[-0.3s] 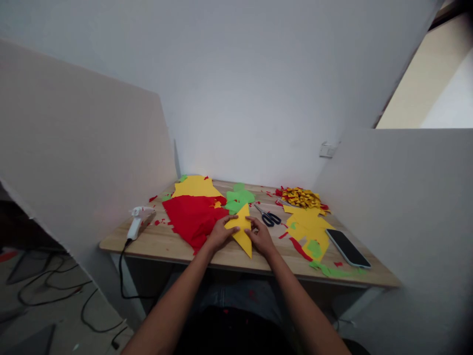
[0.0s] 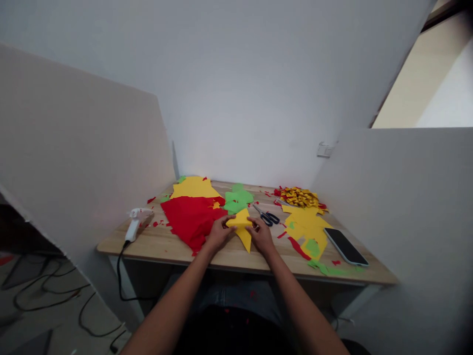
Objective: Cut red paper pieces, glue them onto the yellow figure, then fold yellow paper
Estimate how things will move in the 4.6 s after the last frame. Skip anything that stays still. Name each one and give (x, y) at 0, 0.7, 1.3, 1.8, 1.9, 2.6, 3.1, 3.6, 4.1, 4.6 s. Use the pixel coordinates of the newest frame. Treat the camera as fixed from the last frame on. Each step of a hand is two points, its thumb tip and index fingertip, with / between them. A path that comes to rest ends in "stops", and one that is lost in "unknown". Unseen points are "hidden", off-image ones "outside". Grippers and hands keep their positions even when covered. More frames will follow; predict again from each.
yellow paper square: (242, 227) (242, 232) (238, 235) (234, 234) (236, 228) (233, 239) stops
left hand: (238, 227)/(236, 217) (234, 219)/(234, 223) (231, 217)/(232, 226) (229, 216)/(231, 221) (231, 218)/(232, 216) (235, 221)/(233, 226) (230, 218)/(227, 225) stops
right hand: (248, 227)/(246, 219) (249, 219)/(250, 224) (238, 227)/(242, 231) (240, 232)/(240, 225) (242, 228)/(242, 228) (236, 233)/(240, 238) (236, 232)/(241, 238) (237, 230)/(240, 236) stops

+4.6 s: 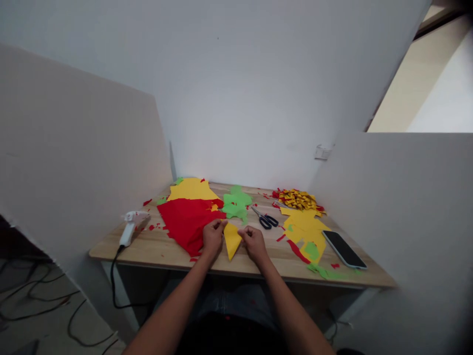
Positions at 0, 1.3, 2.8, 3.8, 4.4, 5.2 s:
yellow paper square: (232, 240) (227, 231) (227, 230) (231, 225) (237, 228) (243, 228)
left hand: (228, 220)/(225, 228) (227, 218)/(224, 220) (228, 219)/(226, 215) (236, 226)/(232, 213) (233, 227)/(227, 210) (231, 231)/(235, 229)
right hand: (238, 229)/(242, 237) (229, 236)/(236, 245) (229, 241)/(231, 225) (234, 234)/(235, 225) (242, 229)/(244, 230) (249, 227)/(246, 220)

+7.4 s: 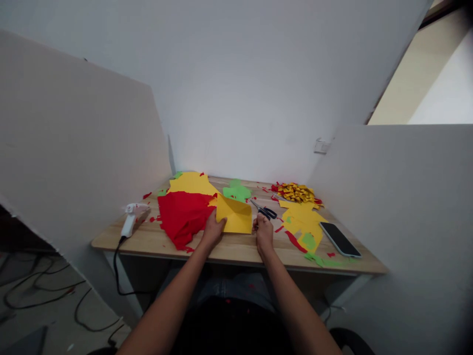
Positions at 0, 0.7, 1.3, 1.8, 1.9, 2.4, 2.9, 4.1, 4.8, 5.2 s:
yellow paper square: (235, 215) (234, 215) (234, 214) (234, 212) (237, 215) (238, 240) (238, 233) stops
right hand: (258, 213)/(256, 221) (257, 213)/(255, 221) (265, 212)/(256, 215) (247, 226)/(243, 225) (240, 234)/(235, 226) (241, 264)/(237, 249) (246, 248)/(246, 253) (247, 246)/(248, 248) (247, 245)/(247, 245) (244, 244)/(247, 242)

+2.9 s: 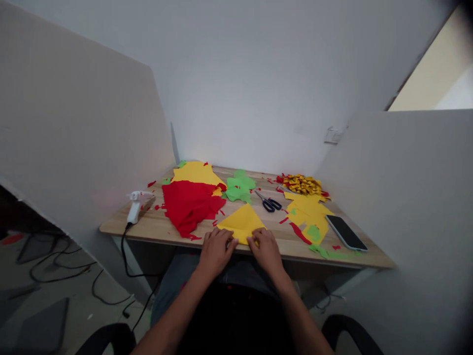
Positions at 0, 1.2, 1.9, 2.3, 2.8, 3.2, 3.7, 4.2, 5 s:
yellow paper square: (242, 223) (241, 223) (242, 223) (239, 221) (243, 221) (243, 221) (241, 210) stops
left hand: (235, 239)/(235, 238) (240, 243)/(245, 240) (238, 240)/(243, 238) (238, 239)/(242, 235) (242, 245)/(246, 237) (241, 245)/(246, 237) (240, 228)/(241, 219) (238, 226)/(244, 221) (239, 224)/(243, 224)
right hand: (249, 238)/(249, 243) (251, 236)/(251, 238) (250, 235)/(250, 235) (248, 234)/(250, 232) (250, 235)/(251, 236) (249, 235)/(250, 236) (248, 222)/(249, 224) stops

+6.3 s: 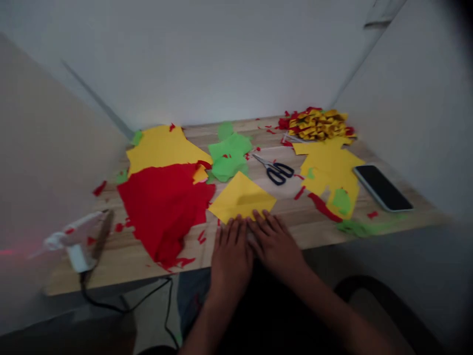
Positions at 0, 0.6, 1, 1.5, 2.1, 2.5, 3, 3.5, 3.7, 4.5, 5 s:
yellow paper square: (242, 201) (248, 201) (248, 204) (256, 213) (254, 220) (253, 211) (251, 211) (253, 211) (251, 212) (252, 212) (256, 211)
left hand: (251, 245)/(253, 222) (253, 247)/(255, 223) (252, 235)/(252, 221) (240, 228)/(243, 226) (240, 232)/(246, 230) (242, 231)/(246, 230) (246, 236)/(244, 230) (248, 239)/(246, 229) (252, 243)/(247, 228) (257, 265)/(257, 232) (257, 260)/(256, 231)
right hand: (258, 240)/(252, 220) (262, 243)/(258, 222) (284, 227)/(267, 216) (275, 260)/(259, 247) (273, 247)/(262, 245) (260, 223)/(262, 226) (257, 223)/(260, 224) (257, 221)/(260, 223) (257, 220)/(260, 223) (258, 221)/(258, 218) (263, 253)/(255, 231)

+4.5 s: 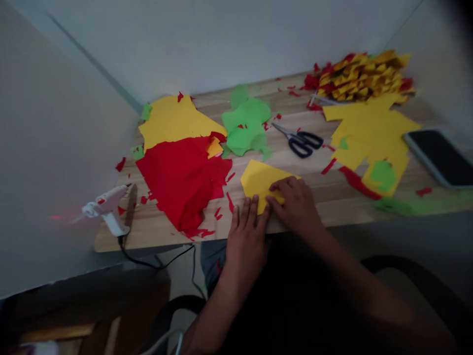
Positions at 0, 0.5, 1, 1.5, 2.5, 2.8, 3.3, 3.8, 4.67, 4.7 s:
left hand: (267, 237)/(269, 206) (267, 233)/(267, 205) (267, 231)/(269, 205) (270, 225)/(264, 205) (250, 199)/(253, 186) (248, 199)/(254, 186) (256, 205)/(255, 187) (257, 203)/(256, 188) (254, 206)/(256, 189) (254, 207)/(256, 190)
right hand: (271, 196)/(271, 192) (274, 226)/(267, 206) (273, 227)/(269, 203) (278, 226)/(276, 205) (276, 204)/(271, 206) (267, 191)/(268, 192) (266, 189)/(267, 190) (266, 189)/(267, 189) (269, 222)/(262, 198) (268, 222)/(262, 198)

